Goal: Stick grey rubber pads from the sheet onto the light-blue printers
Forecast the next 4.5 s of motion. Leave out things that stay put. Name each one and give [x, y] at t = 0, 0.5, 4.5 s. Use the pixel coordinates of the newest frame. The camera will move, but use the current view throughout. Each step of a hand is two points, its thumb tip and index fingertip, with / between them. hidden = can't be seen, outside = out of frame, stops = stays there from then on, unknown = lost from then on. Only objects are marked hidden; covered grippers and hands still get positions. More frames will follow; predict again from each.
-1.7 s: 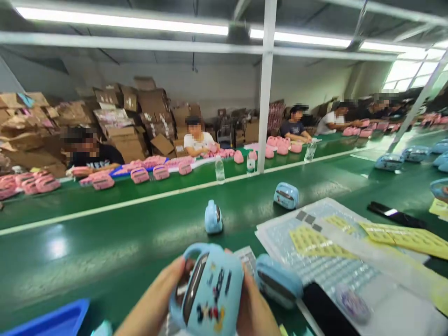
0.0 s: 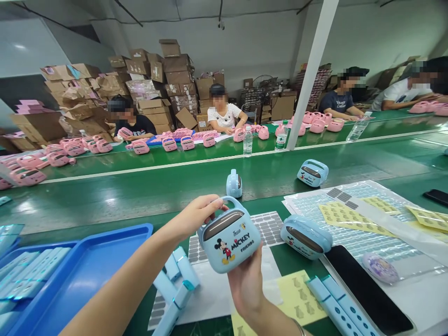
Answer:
light-blue Mickey printer: [230, 237] [188, 182] [173, 189]
light-blue Mickey printer: [234, 184] [234, 184] [195, 292]
left hand: [226, 198]/[226, 212] [185, 173]/[180, 177] [171, 260]/[182, 261]
right hand: [260, 242]/[242, 227] [251, 235]/[246, 225] [230, 265]/[228, 221]

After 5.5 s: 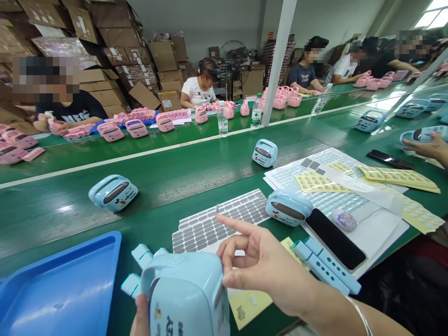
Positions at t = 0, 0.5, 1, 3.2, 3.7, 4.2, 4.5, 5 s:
light-blue Mickey printer: [186, 297] [183, 291] [180, 285] [163, 181] [157, 185] [150, 189] stops
light-blue Mickey printer: [265, 153] [265, 153] [265, 153] [265, 153] [265, 153] [289, 144] [219, 168] [183, 271]
grey rubber pad: [218, 294] [213, 295] [197, 250] hidden hidden hidden hidden hidden
grey rubber pad: [216, 210] [213, 200] [215, 223] hidden hidden hidden hidden hidden
right hand: [224, 290]/[217, 215] [222, 298]/[218, 210] [225, 252]/[221, 232] [246, 221]/[243, 219] unknown

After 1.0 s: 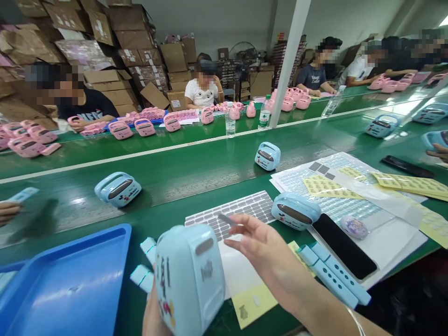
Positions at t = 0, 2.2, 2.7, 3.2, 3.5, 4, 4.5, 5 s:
light-blue Mickey printer: [188, 278] [174, 178] [168, 181] [162, 184] stops
light-blue Mickey printer: [267, 157] [267, 157] [267, 157] [265, 155] [218, 168] [191, 265] [207, 276] [208, 292]
grey rubber pad: hidden hidden hidden hidden hidden hidden [232, 250] [226, 280]
grey rubber pad: hidden hidden hidden hidden hidden hidden [223, 201] [200, 219]
left hand: [163, 272]/[170, 258] [156, 176]/[156, 181] unknown
right hand: [236, 247]/[231, 229] [252, 221]/[249, 219] unknown

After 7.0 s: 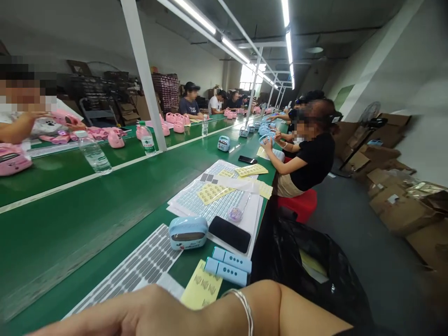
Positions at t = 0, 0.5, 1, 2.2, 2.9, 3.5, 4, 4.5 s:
grey rubber pad: hidden [19, 315] outside outside outside [56, 316] [64, 304] hidden

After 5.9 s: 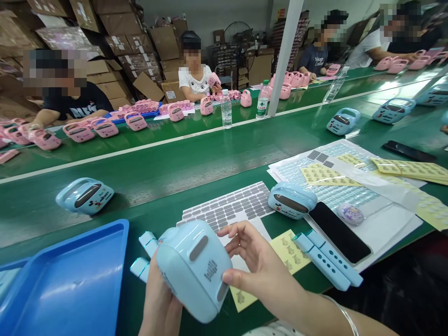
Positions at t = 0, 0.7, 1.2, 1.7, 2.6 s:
light-blue Mickey printer: [194, 269] [171, 175] [166, 173] stops
left hand: [185, 238]/[181, 239] [168, 162]/[166, 163] [219, 218]/[228, 201] [224, 215]/[230, 203] [235, 168]/[234, 165]
right hand: [219, 279]/[225, 240] [235, 208]/[234, 212] [230, 207]/[232, 206] [236, 218]/[230, 203] [244, 225]/[242, 208]

